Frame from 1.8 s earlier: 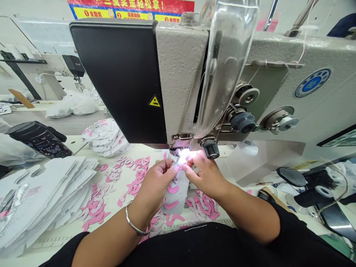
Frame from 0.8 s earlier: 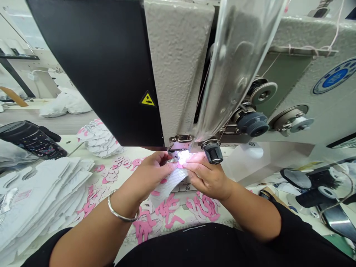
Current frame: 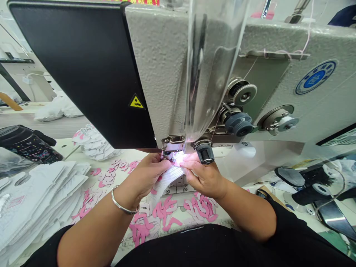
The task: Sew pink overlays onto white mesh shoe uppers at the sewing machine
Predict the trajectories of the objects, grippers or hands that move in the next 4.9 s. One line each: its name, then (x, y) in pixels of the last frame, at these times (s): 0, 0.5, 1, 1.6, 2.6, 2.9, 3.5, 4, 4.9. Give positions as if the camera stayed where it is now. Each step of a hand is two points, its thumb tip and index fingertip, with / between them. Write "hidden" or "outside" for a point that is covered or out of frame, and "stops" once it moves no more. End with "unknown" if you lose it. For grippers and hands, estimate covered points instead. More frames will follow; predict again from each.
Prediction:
white mesh shoe upper with pink overlays: (171, 174) (172, 172) (173, 171) (176, 165) (177, 164) (178, 164) (181, 168) (180, 166) (178, 161)
left hand: (174, 163)/(174, 167) (174, 163)/(174, 165) (173, 161)/(172, 158) (176, 175)/(179, 164) (167, 173)/(179, 165) (166, 174)/(177, 166) (165, 173)/(174, 164) (166, 171)/(173, 163) (165, 174)/(169, 162)
right hand: (186, 170)/(181, 167) (186, 169)/(181, 168) (186, 168)/(180, 167) (186, 169)/(182, 168) (192, 166)/(183, 167) (193, 169)/(183, 168) (190, 177)/(182, 167) (186, 175)/(178, 167) (186, 170)/(176, 163)

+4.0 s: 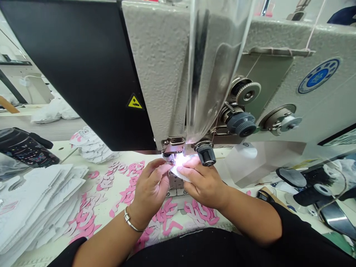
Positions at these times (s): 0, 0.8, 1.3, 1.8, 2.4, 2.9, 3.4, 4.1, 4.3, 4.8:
white mesh shoe upper with pink overlays: (180, 168) (179, 163) hidden hidden (160, 154) stops
white mesh shoe upper with silver trim: (17, 200) (17, 200) (17, 200) (17, 200) (17, 196) (9, 198) outside (193, 194) (203, 185) (203, 177)
left hand: (166, 174)/(173, 165) (165, 177)/(169, 164) (147, 180)/(155, 174) (107, 212)/(117, 203) (31, 210)/(9, 212) (6, 216)/outside outside (155, 191)/(154, 188) (168, 175)/(168, 168) (164, 167)/(162, 161)

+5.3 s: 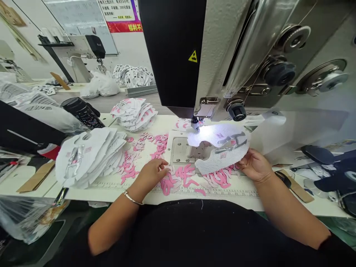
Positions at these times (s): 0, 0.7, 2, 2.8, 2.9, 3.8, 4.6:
white mesh shoe upper with silver trim: (221, 144) (223, 145) (224, 133) (212, 132) (212, 132) (210, 130) (207, 132)
pink curved overlay: hidden (169, 167) (193, 136) (194, 138) (194, 138) (197, 135) (201, 132)
left hand: (168, 169)/(167, 166) (171, 169)/(171, 167) (195, 132)/(192, 133) (197, 137)/(193, 140) (197, 136)/(193, 140) (201, 134)/(194, 134) (202, 131)/(196, 128)
right hand: (244, 149)/(242, 153) (242, 149)/(240, 153) (205, 143)/(200, 139) (206, 145)/(201, 140) (206, 146)/(201, 141) (208, 143)/(201, 143) (209, 139)/(201, 140)

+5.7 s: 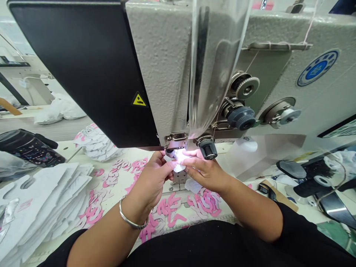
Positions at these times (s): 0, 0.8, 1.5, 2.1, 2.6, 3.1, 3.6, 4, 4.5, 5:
white mesh shoe upper with silver trim: (184, 165) (189, 180) (182, 179) (181, 181) (186, 184) (187, 164) (201, 162) stops
left hand: (178, 161)/(174, 157) (174, 159)/(168, 160) (173, 159)/(172, 161) (170, 161)/(169, 166) (172, 175)/(170, 180) (176, 158)/(171, 161) (171, 196)/(170, 198) (173, 198)/(173, 199) (183, 202)/(180, 199) (178, 197)/(176, 198)
right hand: (187, 167)/(179, 163) (185, 174)/(178, 163) (191, 167)/(183, 161) (192, 167)/(183, 162) (195, 165)/(189, 159) (194, 176)/(187, 169) (193, 200)/(190, 199) (190, 199)/(192, 198) (178, 194)/(183, 194) (180, 202)/(180, 202)

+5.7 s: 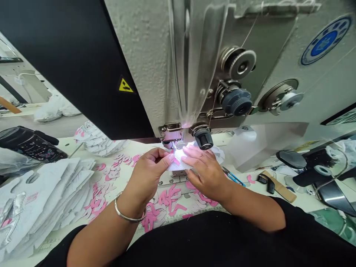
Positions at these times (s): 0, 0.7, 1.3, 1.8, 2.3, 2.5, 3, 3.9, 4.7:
white mesh shoe upper with silver trim: (192, 156) (191, 157) (190, 160) (189, 160) (185, 159) (183, 158) (182, 158) (182, 157) (185, 155)
pink curved overlay: (175, 159) (176, 161) (174, 159) (174, 160) (172, 154) (173, 153) (175, 152) stops
left hand: (174, 156)/(169, 159) (174, 158)/(169, 159) (173, 159)/(169, 161) (173, 160)/(169, 162) (177, 156)/(172, 152) (177, 154)/(174, 149) (177, 153)/(173, 149) (175, 153)/(172, 149) (180, 169)/(187, 160)
right hand: (189, 169)/(182, 160) (191, 170)/(181, 165) (190, 172)/(180, 169) (191, 173)/(180, 170) (193, 169)/(182, 167) (195, 164)/(182, 163) (194, 163)/(181, 162) (194, 162)/(180, 160) (193, 156)/(186, 145)

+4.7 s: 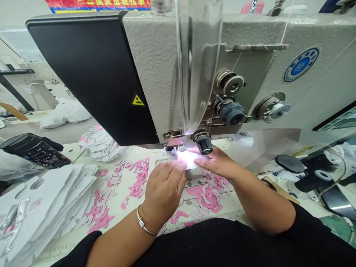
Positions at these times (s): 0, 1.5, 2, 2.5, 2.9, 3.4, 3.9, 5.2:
white mesh shoe upper with silver trim: (186, 159) (189, 160) (188, 160) (185, 159) (181, 188) (187, 191) (178, 172) (175, 168)
pink curved overlay: (178, 157) (175, 153) (173, 153) (166, 154) (168, 194) (179, 200) (164, 180) (163, 176)
left hand: (182, 174)/(189, 164) (171, 165)/(174, 159) (169, 157)/(170, 155) (171, 156)/(168, 154) (171, 202)/(170, 194) (183, 207)/(184, 198) (162, 186)/(166, 181) (118, 170)/(116, 174)
right hand: (194, 161)/(188, 150) (190, 170)/(189, 152) (189, 169)/(189, 151) (191, 170)/(184, 153) (190, 175)/(185, 154) (195, 162)/(181, 160) (195, 169)/(183, 172) (193, 173)/(183, 172)

